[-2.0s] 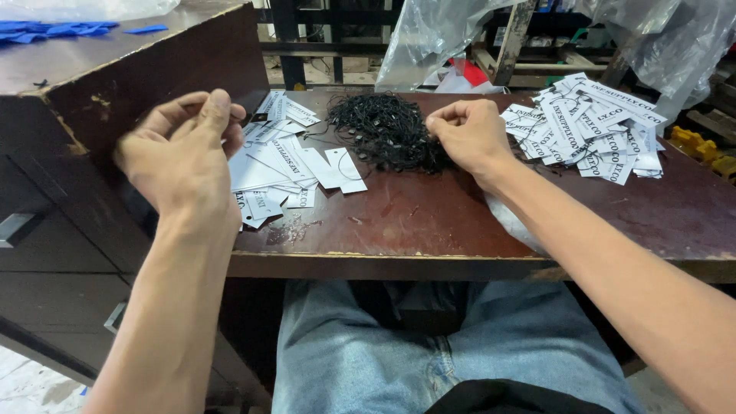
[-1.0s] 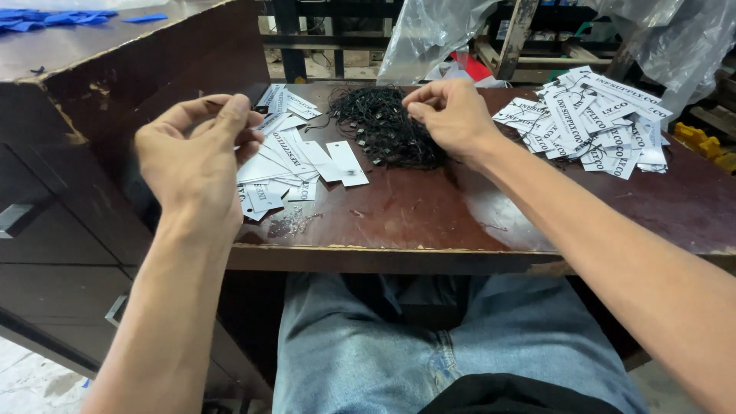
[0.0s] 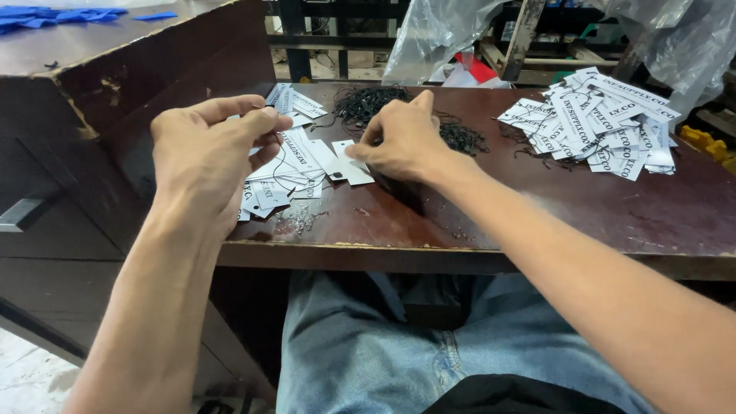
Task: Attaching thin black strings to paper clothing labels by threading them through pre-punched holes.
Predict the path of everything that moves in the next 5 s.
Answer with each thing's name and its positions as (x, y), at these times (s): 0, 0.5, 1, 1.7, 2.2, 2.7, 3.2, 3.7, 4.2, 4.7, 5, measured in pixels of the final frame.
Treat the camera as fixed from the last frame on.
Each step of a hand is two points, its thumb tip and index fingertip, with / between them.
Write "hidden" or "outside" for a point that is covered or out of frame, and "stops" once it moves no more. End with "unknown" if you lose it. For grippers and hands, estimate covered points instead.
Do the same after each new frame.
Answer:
white paper clothing label: (353, 163) (367, 160) (368, 156) (412, 159) (416, 162) (413, 171) (413, 170) (414, 170) (407, 166) stops
thin black string: (279, 170) (287, 174) (294, 187) (331, 197) (349, 199) (351, 193) (353, 192) stops
left hand: (279, 110)/(272, 106) (296, 120)/(283, 114) (311, 129)/(308, 132) (358, 156)/(354, 146) (378, 157)/(371, 137) (377, 153)/(369, 138) (379, 154)/(373, 139) (378, 158)/(373, 141) (379, 162)/(364, 146) (400, 155)/(368, 149) (381, 153)/(383, 146)
right hand: (341, 151)/(364, 162) (360, 153)/(374, 154) (368, 167)/(373, 157) (417, 170)/(412, 149) (415, 179)/(416, 158) (413, 186)/(414, 167) (415, 187)/(412, 167) (416, 188)/(412, 169) (430, 173)/(410, 168) (428, 174)/(413, 180) (426, 182)/(418, 169)

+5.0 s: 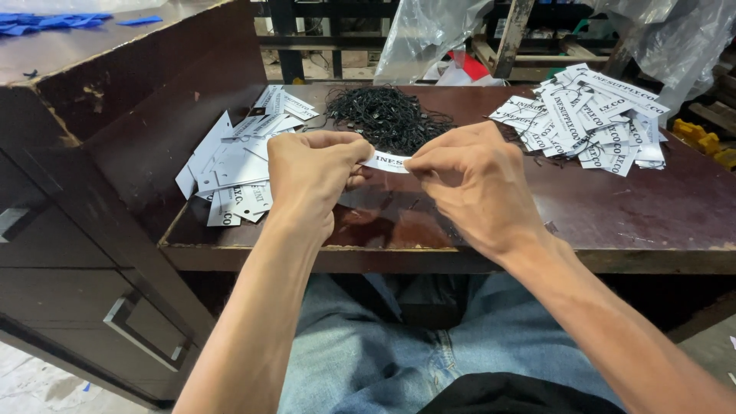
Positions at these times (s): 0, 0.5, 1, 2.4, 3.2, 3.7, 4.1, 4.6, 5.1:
white paper clothing label: (398, 164) (398, 163) (420, 143) (607, 59) (619, 88) stops
thin black string: (345, 190) (344, 191) (339, 172) (553, 94) hidden hidden hidden hidden hidden
left hand: (370, 154)/(371, 147) (355, 145)/(362, 142) (344, 127)/(345, 123) (314, 151)/(320, 149) (290, 132)/(298, 140) (294, 136)/(302, 144) (286, 136)/(295, 143) (299, 155)/(309, 152) (349, 163)/(356, 158)
right hand: (416, 182)/(408, 169) (421, 162)/(427, 144) (452, 152)/(449, 138) (636, 64)/(638, 54) (626, 68)/(637, 71) (513, 121)/(500, 115) (556, 119)/(520, 123) (463, 155)/(458, 149) (457, 156)/(461, 163)

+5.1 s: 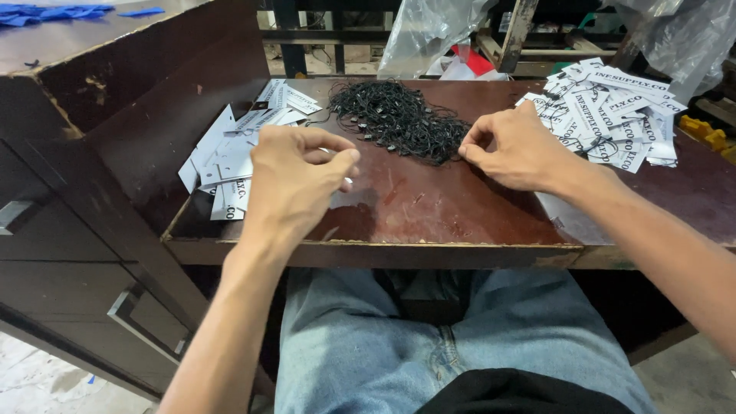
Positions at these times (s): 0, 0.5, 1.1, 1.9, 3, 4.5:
thin black string: hidden (424, 158) (420, 164) (389, 180) (302, 196) (361, 196)
left hand: (352, 157)/(359, 152) (408, 172)/(417, 167) (406, 166)/(418, 162) (393, 165)/(369, 152) (279, 173)/(279, 159) (293, 141)/(285, 135)
right hand: (461, 151)/(465, 158) (439, 141)/(442, 142) (436, 152)/(433, 136) (428, 158)/(414, 140) (472, 119)/(450, 110) (381, 137)/(381, 134)

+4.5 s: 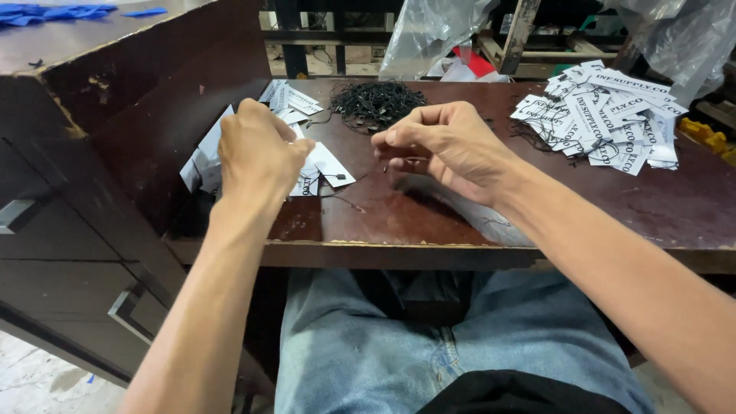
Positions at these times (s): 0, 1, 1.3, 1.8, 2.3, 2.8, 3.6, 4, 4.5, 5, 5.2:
white paper clothing label: hidden hidden hidden (359, 128) (374, 124) (380, 121) (393, 128) (406, 142) (418, 143) (435, 140) (443, 139)
thin black string: (362, 198) (363, 197) (369, 197) (361, 195) (367, 195) (367, 195) (390, 164) (381, 194) (385, 193) (366, 135) (361, 133)
left hand: (295, 143)/(286, 137) (294, 181)/(300, 170) (321, 142)/(326, 141) (346, 127)/(356, 120) (355, 139)/(376, 123) (362, 126)/(382, 115) (370, 134)/(382, 125) (362, 137)/(378, 129) (358, 136)/(372, 130) (328, 123)/(338, 109) (314, 122)/(324, 111)
right hand: (383, 139)/(383, 136) (395, 145)/(395, 138) (382, 149)/(375, 139) (373, 146)/(372, 135) (374, 140)/(369, 138) (374, 135)/(370, 140) (407, 107)/(406, 133) (423, 137)/(428, 143) (441, 136)/(435, 136) (462, 136)/(456, 136) (469, 136)/(465, 135)

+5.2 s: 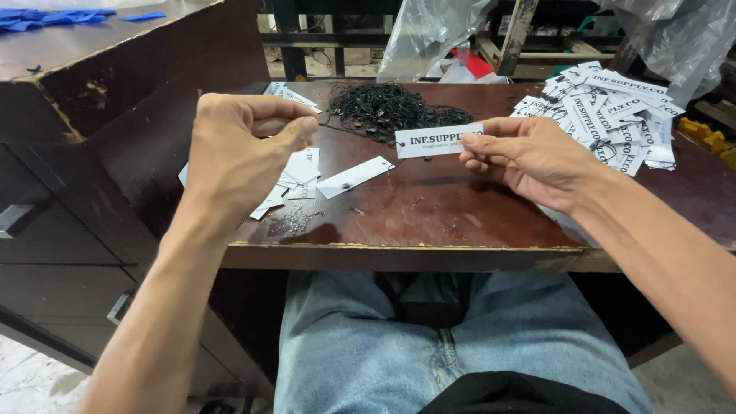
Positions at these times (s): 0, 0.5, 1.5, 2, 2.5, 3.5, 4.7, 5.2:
white paper clothing label: (440, 140) (462, 131) (537, 80) (610, 39) (623, 67) (639, 75) stops
thin black string: (359, 135) (362, 134) (493, 114) (566, 84) hidden hidden hidden hidden
left hand: (311, 124)/(322, 113) (301, 125)/(301, 123) (312, 166)/(313, 151) (311, 167)/(309, 160) (312, 159)/(313, 164) (365, 181)/(359, 170) (394, 149)/(396, 122) (378, 136)/(376, 120)
right hand: (467, 137)/(463, 136) (487, 134)/(485, 130) (568, 87)/(555, 88) (636, 44)/(639, 42) (651, 68)/(662, 65) (522, 108)/(523, 109) (380, 128)/(381, 139) (412, 139)/(404, 110)

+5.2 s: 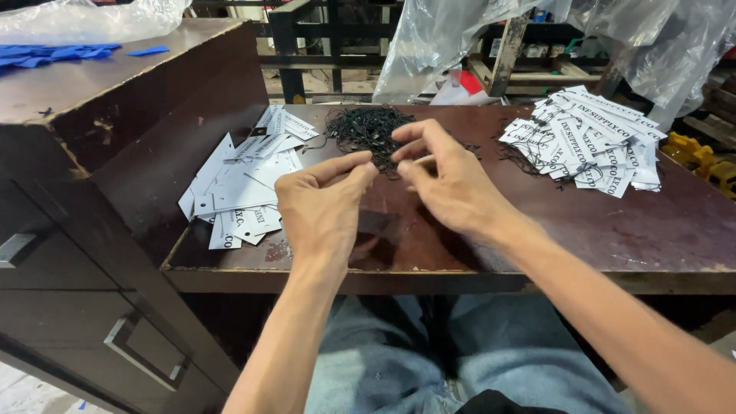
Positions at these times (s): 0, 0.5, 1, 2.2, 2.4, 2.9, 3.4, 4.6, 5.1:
white paper clothing label: (345, 196) (345, 196) (345, 196) (345, 196) (345, 196) (337, 190) (361, 203) (384, 209) (396, 182)
thin black string: hidden hidden hidden (365, 206) (359, 212) (340, 227) (337, 219) (379, 221) (366, 224)
left hand: (370, 167)/(368, 150) (348, 156)/(343, 140) (319, 166)/(319, 149) (370, 192)/(371, 183) (354, 180)/(361, 169) (322, 192)/(320, 180) (334, 194)/(332, 184) (374, 215)/(380, 198) (362, 175)/(365, 156)
right hand: (403, 167)/(395, 139) (431, 157)/(421, 136) (451, 147)/(436, 136) (400, 174)/(388, 165) (429, 155)/(421, 157) (345, 188)/(366, 174) (373, 189)/(368, 170) (383, 210)/(393, 186) (381, 179)/(378, 142)

